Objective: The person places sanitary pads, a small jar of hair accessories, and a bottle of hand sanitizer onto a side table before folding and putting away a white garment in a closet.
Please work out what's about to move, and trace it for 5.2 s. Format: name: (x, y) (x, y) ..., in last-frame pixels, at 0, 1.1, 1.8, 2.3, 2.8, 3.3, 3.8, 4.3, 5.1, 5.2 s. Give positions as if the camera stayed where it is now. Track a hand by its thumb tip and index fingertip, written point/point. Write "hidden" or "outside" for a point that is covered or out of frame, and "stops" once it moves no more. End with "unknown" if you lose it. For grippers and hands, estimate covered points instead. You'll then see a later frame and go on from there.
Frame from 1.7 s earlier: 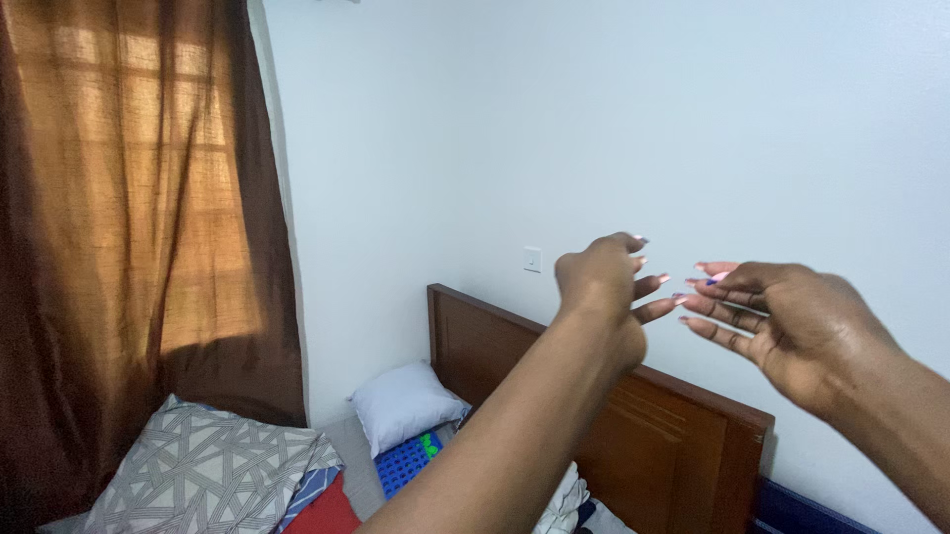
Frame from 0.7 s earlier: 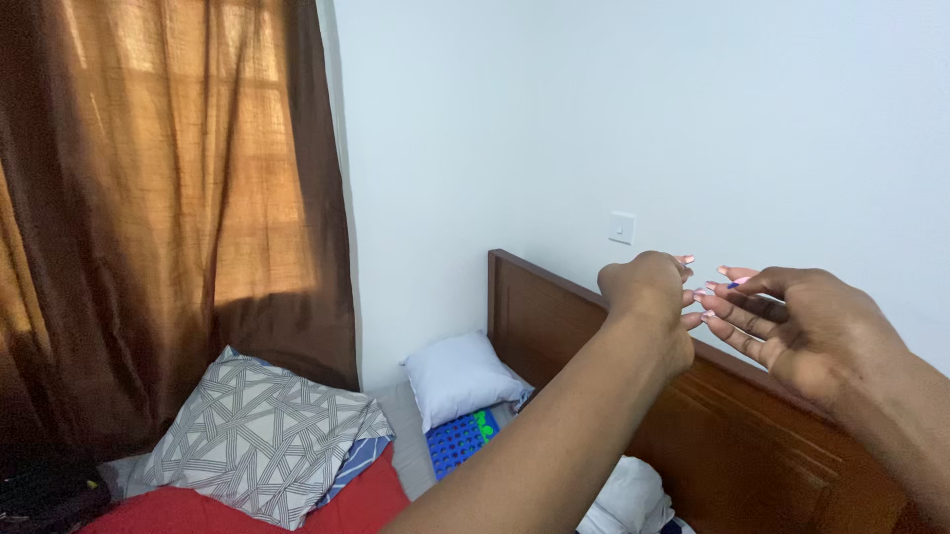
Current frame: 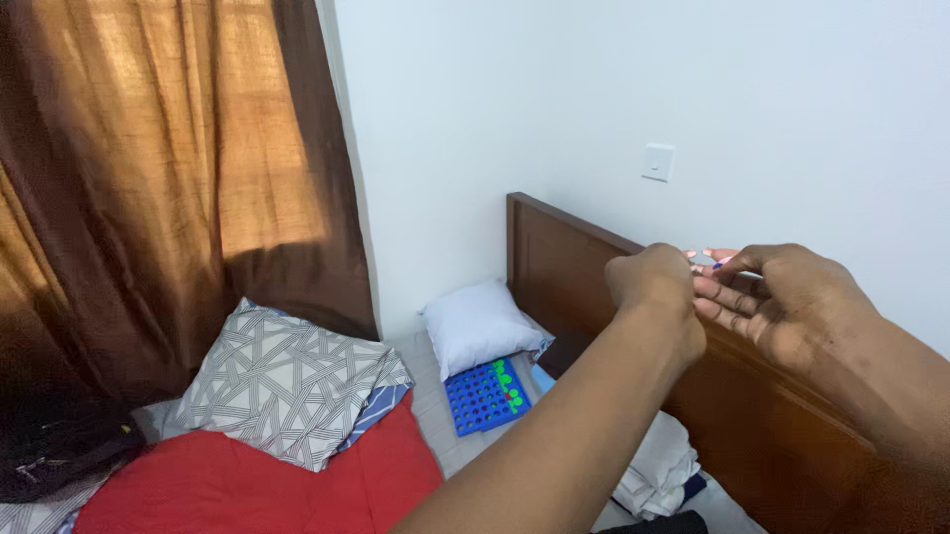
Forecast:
small blue-capped bottle: hidden hidden outside outside outside outside outside (621, 532) outside outside
left hand: (667, 262)/(684, 258) (604, 416)/(604, 424) (552, 485)/(547, 483) outside outside outside outside outside outside outside
right hand: (739, 268)/(719, 269) (647, 421)/(640, 417) (596, 483)/(596, 480) outside outside outside outside (635, 530)/(630, 525) outside outside

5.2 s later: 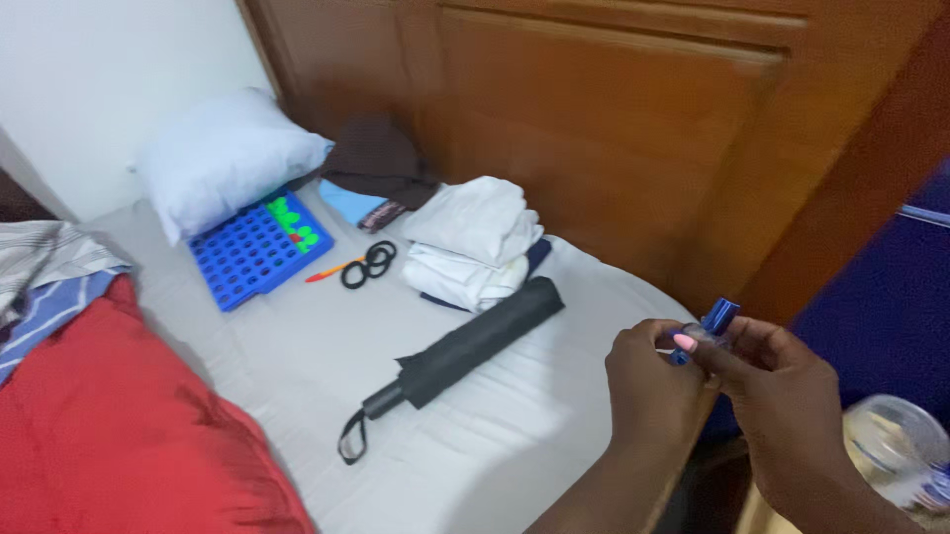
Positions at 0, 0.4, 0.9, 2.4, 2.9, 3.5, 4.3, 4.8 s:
small blue-capped bottle: (705, 329) outside outside outside outside outside outside hidden
left hand: (711, 350)/(688, 345) (887, 409)/(846, 400) outside outside outside outside unknown
right hand: (693, 345)/(706, 343) (860, 408)/(873, 410) outside outside outside outside unknown

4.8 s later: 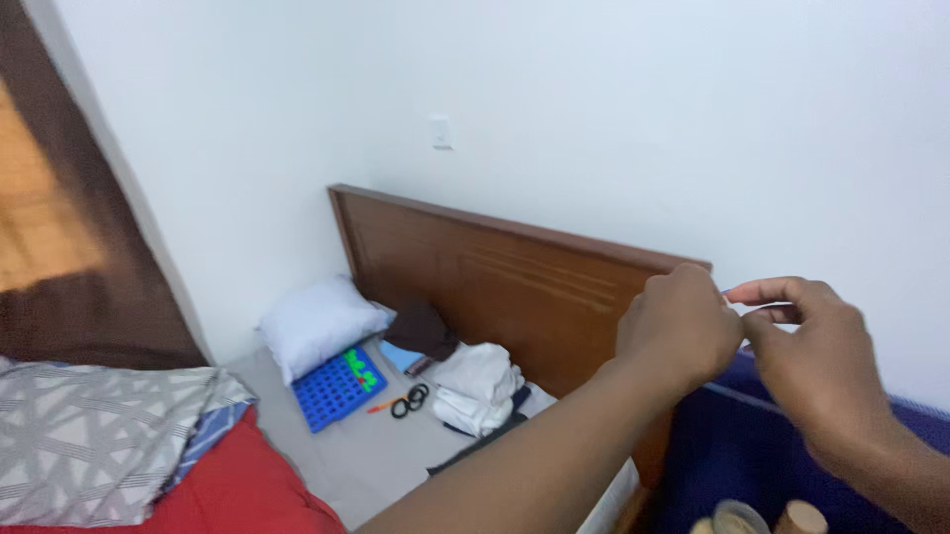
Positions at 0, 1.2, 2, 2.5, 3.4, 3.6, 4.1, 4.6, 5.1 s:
left hand: (730, 318)/(711, 312) (466, 61)/(493, 84) (316, 87)/(338, 95) (260, 108)/(283, 116) (297, 148)/(312, 150) (305, 168)/(320, 170) (333, 215)/(344, 218) (371, 269)/(381, 271) (398, 319)/(406, 320)
right hand: (754, 318)/(744, 306) (528, 103)/(508, 123) (369, 90)/(350, 105) (310, 103)/(297, 117) (333, 138)/(320, 148) (345, 163)/(334, 170) (363, 197)/(355, 208) (390, 236)/(386, 244) (429, 279)/(428, 285)

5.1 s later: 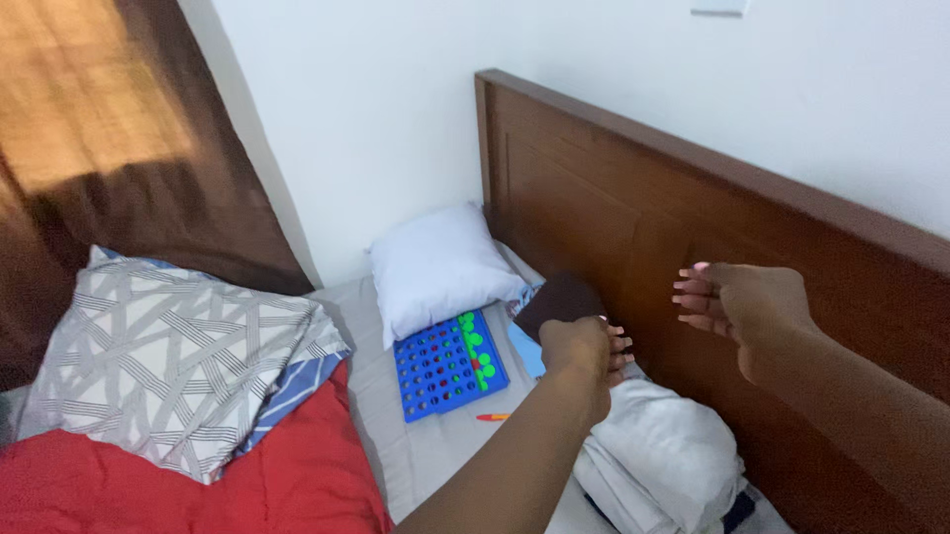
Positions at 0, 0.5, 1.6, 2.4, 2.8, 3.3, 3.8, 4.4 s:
left hand: (600, 326)/(613, 331) (640, 407)/(623, 413) (652, 452)/(616, 471) (672, 475)/(641, 466) (665, 471)/(644, 461) (667, 476)/(646, 463) (667, 478)/(643, 461) (639, 469)/(642, 462)
right hand: (705, 267)/(693, 278) (702, 366)/(707, 371) (673, 428)/(689, 430) (702, 439)/(708, 448) (691, 447)/(696, 461) (660, 458)/(659, 473) (673, 458)/(652, 456) (668, 485)/(711, 433)

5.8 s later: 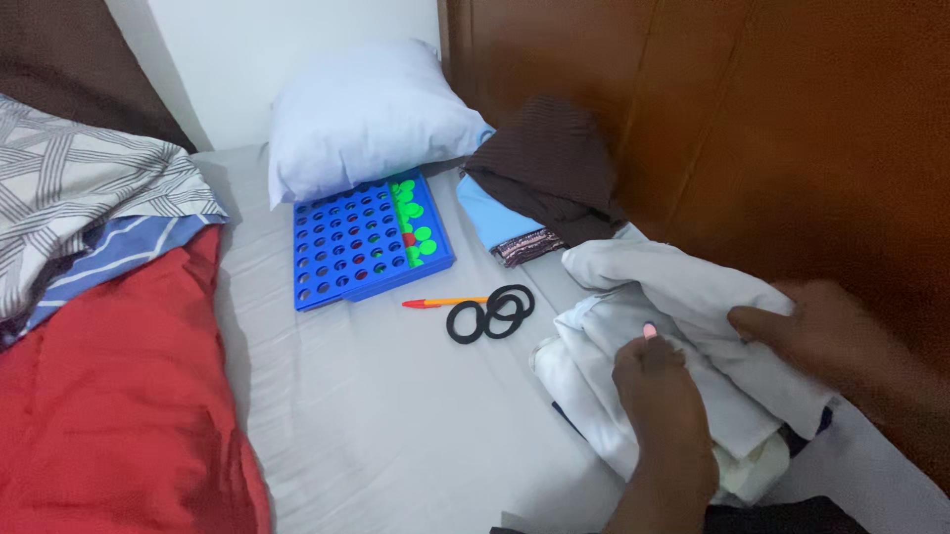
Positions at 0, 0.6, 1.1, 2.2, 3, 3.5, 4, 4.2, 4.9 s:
folded white garment: (705, 311) (700, 298) (741, 258) hidden hidden hidden hidden hidden hidden
left hand: (652, 339)/(670, 346) (676, 292)/(618, 287) (704, 197)/(659, 196) unknown
right hand: (734, 318)/(751, 328) (680, 343)/(734, 283) (834, 154)/(782, 233) unknown

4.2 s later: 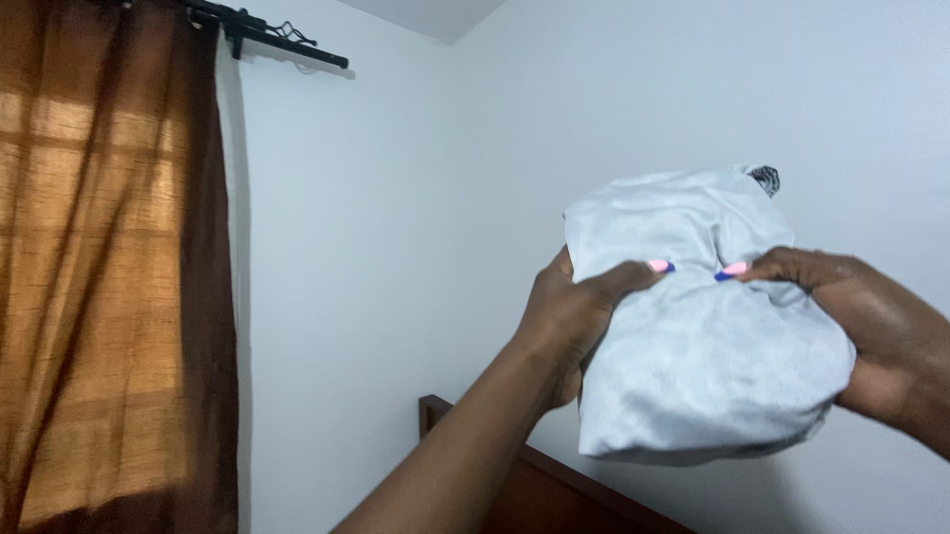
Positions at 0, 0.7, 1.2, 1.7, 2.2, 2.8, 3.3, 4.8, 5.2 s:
folded white garment: (704, 314) (921, 257) outside outside hidden hidden hidden hidden hidden
left hand: (661, 275)/(612, 252) (875, 195)/(770, 184) outside outside unknown
right hand: (744, 271)/(734, 290) outside outside unknown

